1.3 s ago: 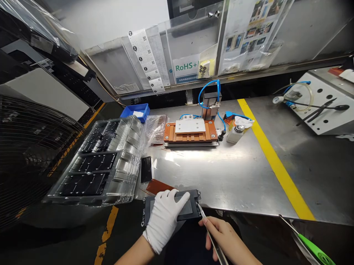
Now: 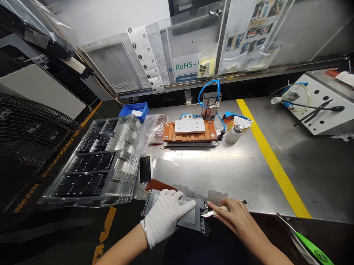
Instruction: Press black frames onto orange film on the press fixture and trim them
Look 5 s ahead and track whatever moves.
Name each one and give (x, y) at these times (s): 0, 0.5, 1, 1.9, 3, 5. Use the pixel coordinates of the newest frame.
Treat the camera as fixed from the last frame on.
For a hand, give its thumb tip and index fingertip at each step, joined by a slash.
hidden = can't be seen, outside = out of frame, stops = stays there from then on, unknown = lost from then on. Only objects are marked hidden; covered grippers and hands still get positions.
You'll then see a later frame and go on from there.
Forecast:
black plastic frame with window: (177, 212) (178, 209) (179, 209) (183, 207) (180, 209) hidden
slim metal utility knife: (222, 209) (222, 236) (222, 235) (225, 234) (232, 201) (229, 222)
left hand: (177, 216)/(193, 203) (178, 215)/(194, 197) (180, 213)/(194, 196) (182, 211)/(194, 194) (178, 215)/(197, 200) unknown
right hand: (218, 214)/(207, 202) (216, 219)/(209, 227) (212, 216)/(209, 229) (212, 215)/(210, 228) (218, 206)/(211, 200) (216, 234)/(226, 231)

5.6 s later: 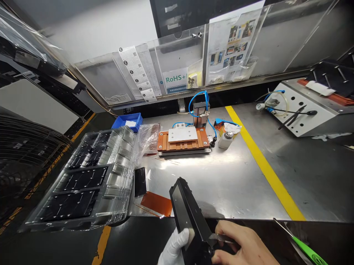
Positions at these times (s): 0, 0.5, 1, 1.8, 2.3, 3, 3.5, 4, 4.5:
black plastic frame with window: (190, 221) (191, 224) (190, 223) (191, 225) (189, 221) (182, 217) (182, 214) (176, 212) (162, 217)
slim metal utility knife: (226, 241) (229, 239) (226, 229) (223, 220) (225, 229) (223, 230) (217, 236) (214, 227) (212, 245)
left hand: (188, 226)/(198, 235) (188, 224)/(195, 237) (191, 223)/(198, 220) (194, 224)/(203, 221) (195, 221)/(198, 222) (190, 217)/(196, 214) (182, 215)/(189, 211) (192, 221)/(184, 205) (183, 216)/(178, 209)
right hand: (211, 253)/(227, 250) (215, 236)/(226, 249) (213, 229)/(225, 239) (214, 223)/(217, 222) (220, 230)/(219, 238) (225, 230)/(214, 234) (204, 238)/(217, 246) (209, 226)/(207, 230) (205, 226)/(197, 231)

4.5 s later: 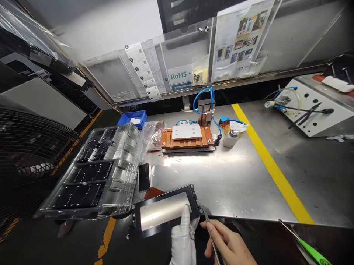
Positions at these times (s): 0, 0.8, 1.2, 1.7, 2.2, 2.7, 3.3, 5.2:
black plastic frame with window: (165, 211) (166, 209) (165, 211) (164, 212) (169, 206) (174, 201) (178, 200) (169, 205)
slim metal utility knife: (213, 240) (219, 216) (238, 222) (238, 222) (239, 220) (238, 218) (237, 221) (238, 223)
left hand: (185, 211)/(181, 204) (187, 209)/(190, 209) (187, 208)/(194, 208) (189, 208)/(196, 217) (189, 208)/(194, 208) (192, 208)/(193, 206) (194, 211)/(196, 207) (187, 212)/(186, 211)
right hand: (207, 221)/(199, 227) (214, 217)/(208, 216) (204, 219)/(210, 215) (206, 217)/(206, 212) (207, 220)/(208, 215) (208, 228)/(213, 225) (206, 235)/(214, 231) (207, 228)/(212, 223)

